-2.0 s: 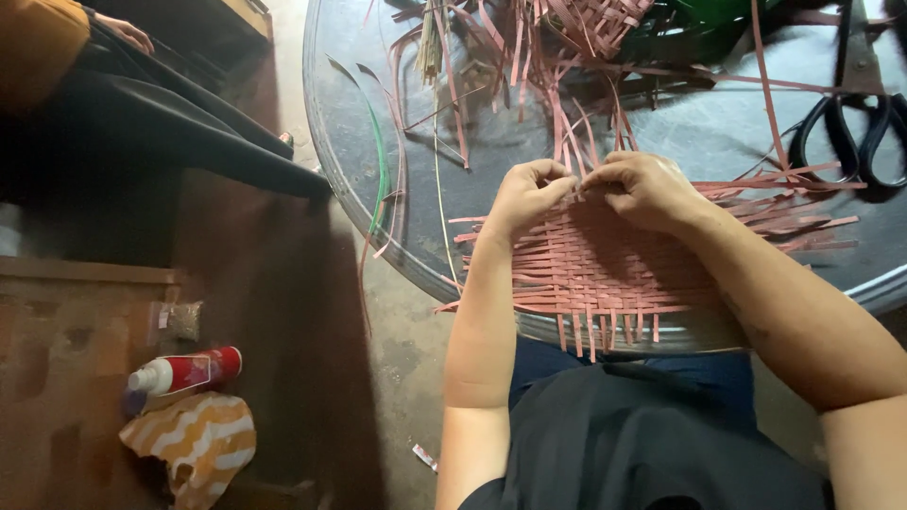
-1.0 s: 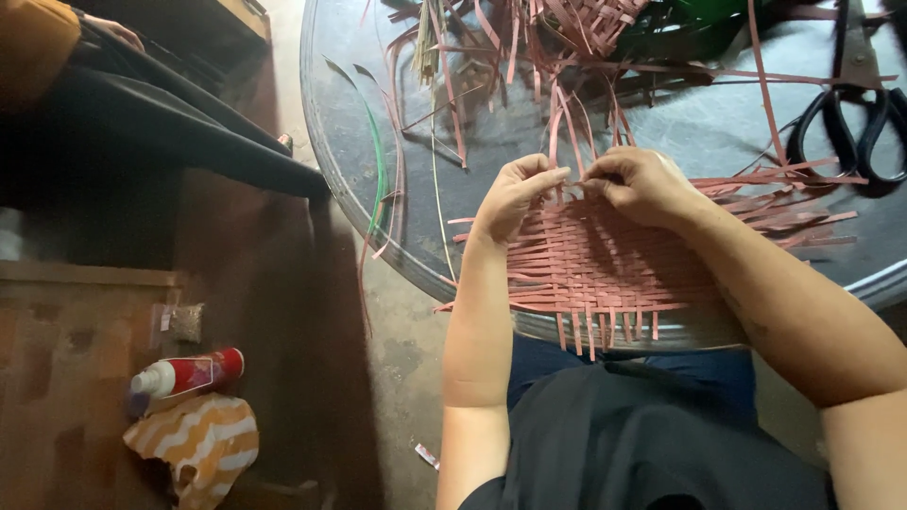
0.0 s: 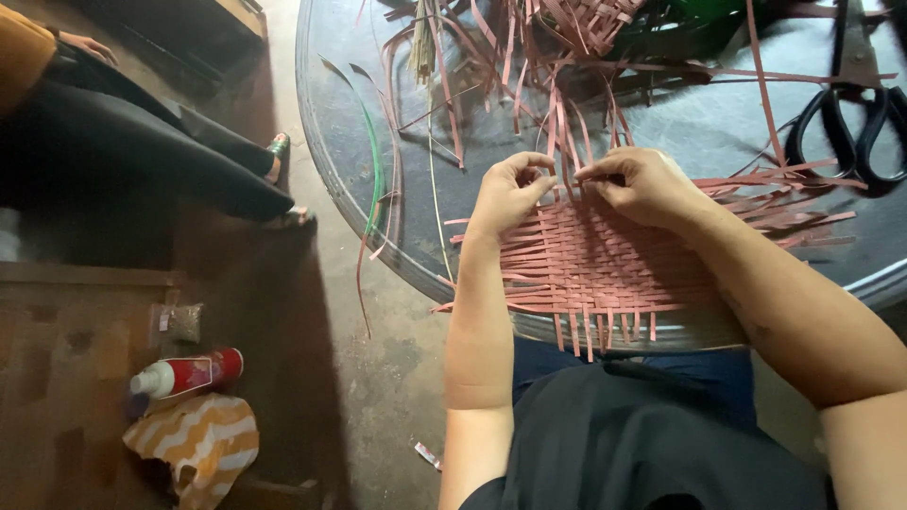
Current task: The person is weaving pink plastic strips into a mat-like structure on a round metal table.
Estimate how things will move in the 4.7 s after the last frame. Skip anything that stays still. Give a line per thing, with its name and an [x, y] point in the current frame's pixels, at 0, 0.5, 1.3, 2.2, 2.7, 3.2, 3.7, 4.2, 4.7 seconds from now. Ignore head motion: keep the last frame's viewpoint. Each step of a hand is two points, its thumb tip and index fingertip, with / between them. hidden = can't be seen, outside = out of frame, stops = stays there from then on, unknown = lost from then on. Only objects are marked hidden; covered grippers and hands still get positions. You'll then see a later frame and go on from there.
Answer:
pink plastic strip: [677, 181] [668, 182] [665, 181] [665, 181] [666, 181] [667, 182] [657, 176] [662, 175] [651, 175]
left hand: [554, 182]/[554, 165] [547, 193]/[545, 170] [513, 159]/[508, 162] [530, 172]/[536, 161] [533, 183]/[528, 188] [545, 168]/[548, 167] [521, 183]/[535, 175] [651, 267]/[599, 203] [651, 283]/[611, 216]
right hand: [594, 186]/[578, 178] [561, 202]/[549, 193] [566, 193]/[562, 188] [567, 181]/[563, 184] [569, 178]/[570, 182] [569, 188]/[562, 183] [663, 171]/[655, 172] [676, 175]/[665, 181] [649, 178]/[644, 175]

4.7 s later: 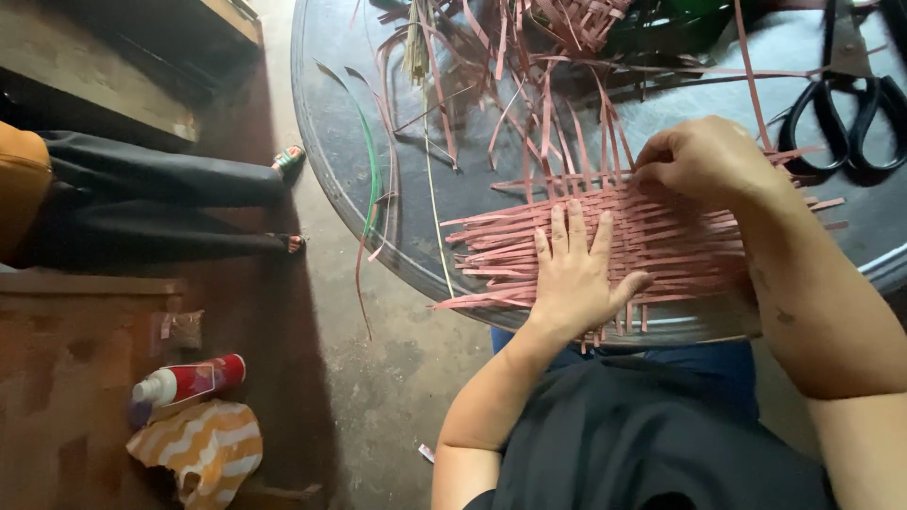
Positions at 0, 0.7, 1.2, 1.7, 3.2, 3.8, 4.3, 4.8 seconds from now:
left hand: [647, 277]/[606, 211] [646, 277]/[605, 212] [647, 276]/[606, 212] [575, 229]/[524, 176] [572, 216]/[547, 181] [572, 220]/[541, 186] [559, 213]/[537, 193] [560, 212]/[538, 199]
right hand: [643, 172]/[638, 170] [653, 170]/[651, 167] [665, 165]/[647, 166] [663, 168]/[650, 171] [589, 212]/[591, 172] [587, 213]/[587, 176] [588, 213]/[589, 180] [589, 212]/[590, 183]

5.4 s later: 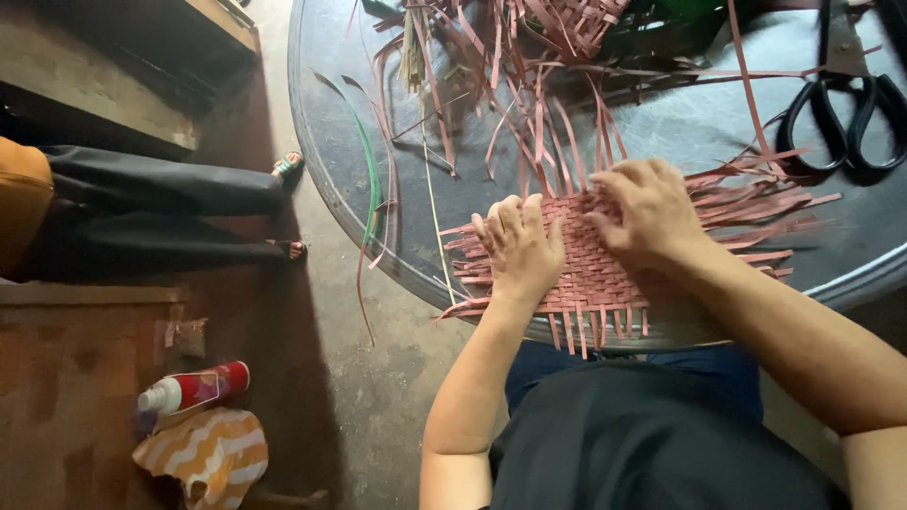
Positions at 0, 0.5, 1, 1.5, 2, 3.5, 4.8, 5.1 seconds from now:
pink plastic strip: [390, 164] [390, 164] [390, 164] [390, 164] [383, 183] [681, 113] [695, 148] [725, 164]
left hand: [559, 221]/[536, 201] [594, 243]/[574, 203] [600, 245]/[562, 192] [604, 246]/[562, 195] [441, 222]/[438, 216] [582, 186]/[586, 175] [566, 155]/[568, 150] [598, 172]/[597, 167]
right hand: [587, 216]/[590, 182] [606, 223]/[614, 184] [604, 224]/[616, 187] [604, 224]/[613, 187] [596, 229]/[606, 189] [664, 110]/[668, 114] [653, 147]/[648, 145] [614, 175]/[613, 157]

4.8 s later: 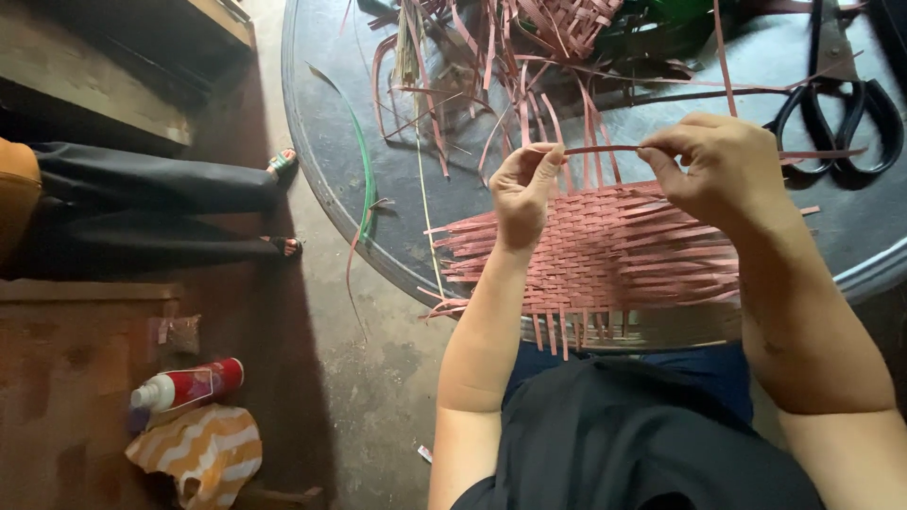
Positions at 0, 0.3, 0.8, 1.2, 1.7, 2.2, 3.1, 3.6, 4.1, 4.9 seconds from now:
pink plastic strip: [687, 150] [717, 166] [732, 151] [744, 148] [744, 151] [746, 153] [798, 146] [768, 69] [724, 79] [708, 136]
left hand: [559, 156]/[561, 151] [591, 174]/[590, 169] [585, 164]/[586, 164] [590, 177]/[584, 174] [586, 180]/[588, 171] [592, 183]/[594, 169] [600, 168]/[600, 167] [580, 161]/[613, 158] [598, 179]/[614, 180] [606, 171]/[606, 157]
right hand: [646, 149]/[642, 147] [607, 176]/[606, 158] [638, 160]/[623, 151] [665, 150]/[634, 134] [660, 156]/[626, 140] [654, 146]/[641, 139] [751, 119]/[755, 123] unknown

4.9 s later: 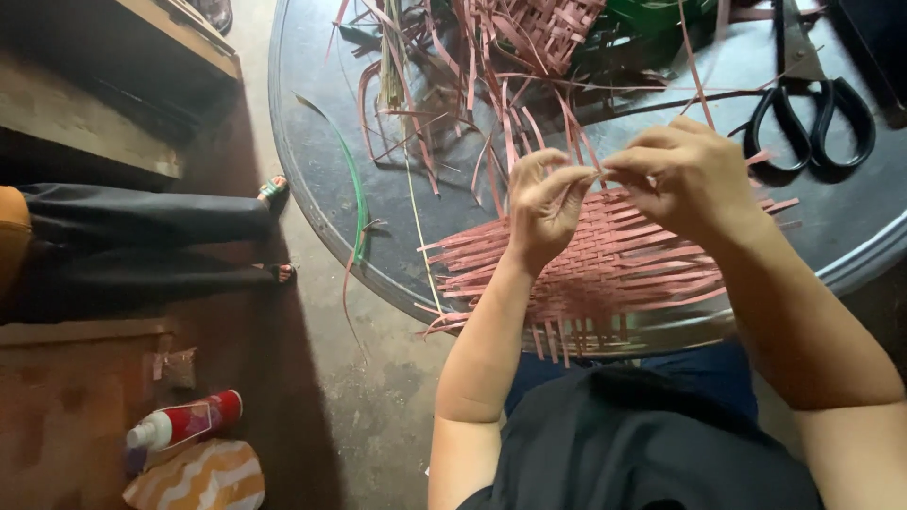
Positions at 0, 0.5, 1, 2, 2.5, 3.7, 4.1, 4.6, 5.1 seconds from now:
pink plastic strip: [680, 142] [723, 97] [717, 121] [753, 140] [732, 143] [725, 163] [726, 164] [729, 152] [722, 148]
left hand: [586, 181]/[585, 167] [577, 183]/[577, 183] [580, 186]/[580, 180] [569, 188]/[578, 173] [574, 184]/[575, 176] [564, 181]/[570, 170] [558, 187]/[574, 179] [562, 188]/[565, 169] [562, 182]/[558, 184]
right hand: [616, 167]/[608, 159] [648, 147]/[636, 134] [672, 145]/[643, 130] [653, 161]/[623, 147] [636, 165]/[609, 168] [631, 166]/[614, 167] [638, 171]/[621, 176] [626, 172]/[606, 173] [615, 170]/[608, 163]

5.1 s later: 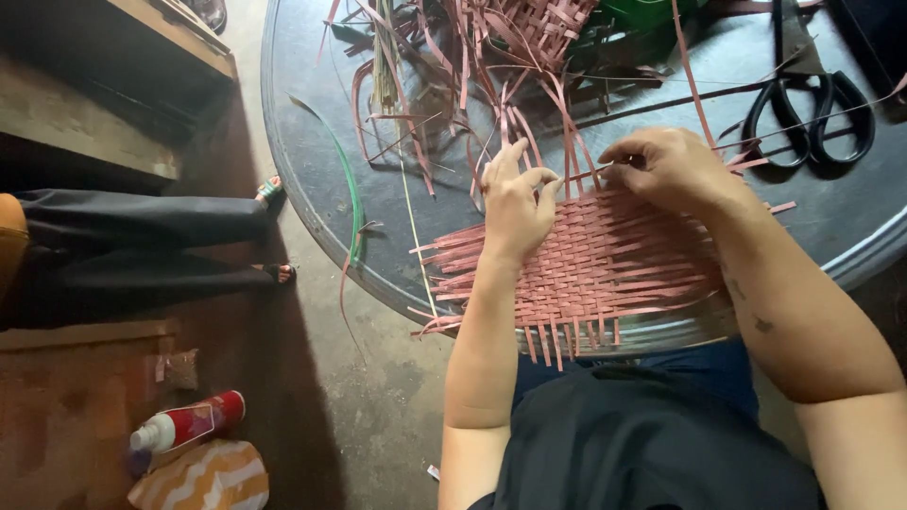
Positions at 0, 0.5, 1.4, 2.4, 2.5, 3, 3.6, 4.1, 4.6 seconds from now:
pink plastic strip: [719, 147] [703, 142] [671, 132] [666, 136] [666, 136] [666, 135] [672, 141] stops
left hand: [557, 182]/[554, 184] [541, 189]/[539, 193] [536, 186]/[541, 196] [534, 172]/[541, 188] [531, 167]/[537, 197] [539, 175]/[544, 185] [541, 209]/[539, 205] [534, 210]/[537, 204] [535, 210]/[538, 185]
right hand: [611, 170]/[603, 163] [610, 169]/[606, 157] [572, 192]/[569, 194] [575, 200]/[565, 199] [575, 202]/[565, 200] [579, 201]/[569, 198] [570, 194]/[569, 195] stops

